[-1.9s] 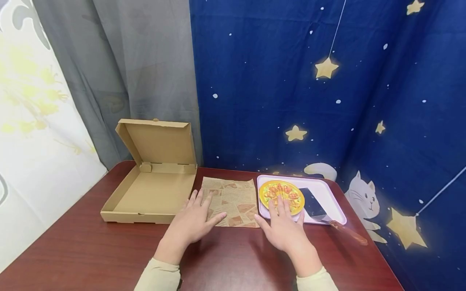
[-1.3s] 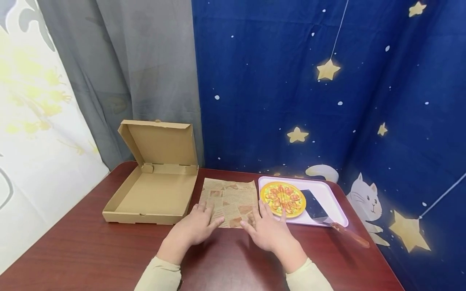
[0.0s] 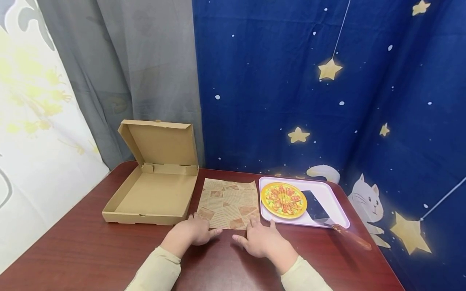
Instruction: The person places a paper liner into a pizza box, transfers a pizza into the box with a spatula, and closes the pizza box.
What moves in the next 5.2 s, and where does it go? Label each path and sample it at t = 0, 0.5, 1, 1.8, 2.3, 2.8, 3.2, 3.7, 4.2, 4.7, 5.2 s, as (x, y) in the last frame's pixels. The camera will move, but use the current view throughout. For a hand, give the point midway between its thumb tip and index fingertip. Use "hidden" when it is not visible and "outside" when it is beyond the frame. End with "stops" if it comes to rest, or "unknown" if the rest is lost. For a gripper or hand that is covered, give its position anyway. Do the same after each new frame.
brown printed paper liner: (229, 204) (230, 204) (231, 203) (233, 204) (233, 204) (230, 205) (227, 200) (214, 189) (195, 191) (189, 191) (185, 191)
left hand: (208, 228) (209, 231) (213, 224) (207, 208) (203, 205) (199, 200) (197, 194) (185, 184) (168, 182) (160, 184) (154, 188)
right hand: (237, 233) (237, 235) (237, 236) (239, 234) (239, 231) (236, 229) (236, 226) (237, 223) stops

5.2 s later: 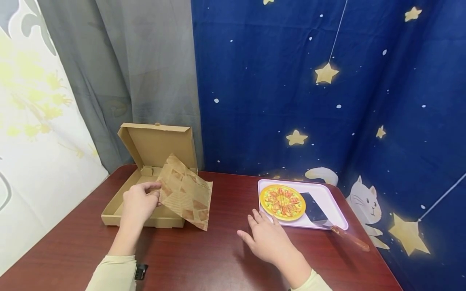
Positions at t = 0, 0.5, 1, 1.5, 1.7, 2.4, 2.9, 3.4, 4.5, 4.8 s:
brown printed paper liner: (184, 192) (177, 192) (166, 193) (162, 195) (160, 196) stops
left hand: (153, 189) (139, 193) (131, 197) (126, 197) (124, 197) (120, 195) (145, 186) (185, 191) (205, 207) (202, 206)

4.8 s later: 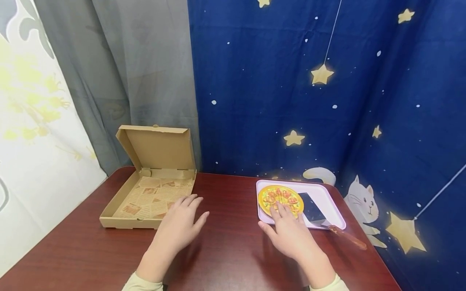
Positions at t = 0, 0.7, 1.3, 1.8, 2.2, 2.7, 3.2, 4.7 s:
metal spatula with wooden handle: (325, 222) (325, 222) (325, 222) (325, 222) (315, 221) (316, 222) (318, 222) (311, 223)
right hand: (262, 217) (285, 215) (311, 218) (322, 232) (328, 236) (332, 239) (333, 237) (327, 232)

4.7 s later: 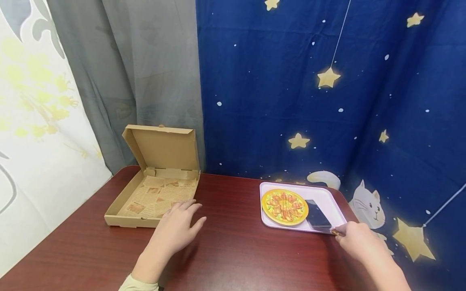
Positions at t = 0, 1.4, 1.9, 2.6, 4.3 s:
metal spatula with wooden handle: (326, 227) hidden (337, 248) (333, 247) (319, 250)
left hand: (198, 213) (196, 213) (194, 213) (193, 214) (187, 214)

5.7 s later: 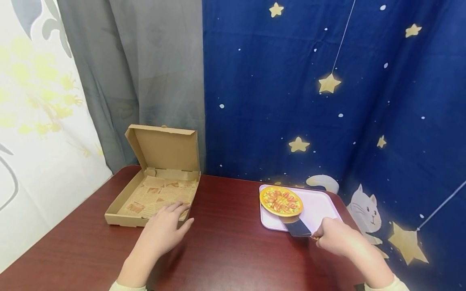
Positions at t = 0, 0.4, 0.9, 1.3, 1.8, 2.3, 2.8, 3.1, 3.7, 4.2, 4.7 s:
metal spatula with wooden handle: (304, 233) (302, 232) (301, 233) (298, 234) (292, 234) (294, 233) (291, 230) (288, 228) (285, 226) (286, 223) (292, 226)
right hand: (313, 244) (311, 243) (308, 246) (305, 248) (298, 248) (296, 253) (295, 247) (291, 242) (287, 242) (288, 239) (291, 231)

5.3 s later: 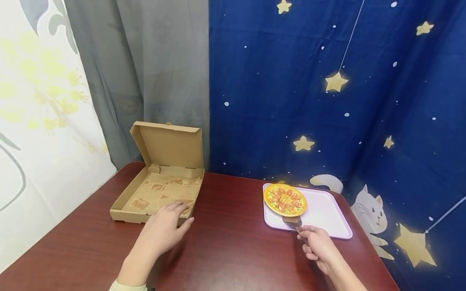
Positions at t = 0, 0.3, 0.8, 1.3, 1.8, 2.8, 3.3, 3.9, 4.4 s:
yellow toy pizza: (285, 200) (285, 200) (285, 200) (289, 196) (288, 191) (284, 189) (281, 189) (275, 189) (271, 191)
metal spatula with wooden handle: (296, 226) (297, 226) (297, 226) (302, 223) (303, 220) (303, 219) (301, 218) (297, 218) (294, 221)
right hand: (298, 232) (298, 232) (298, 234) (303, 231) (305, 229) (307, 229) (306, 229) (301, 229) (298, 231)

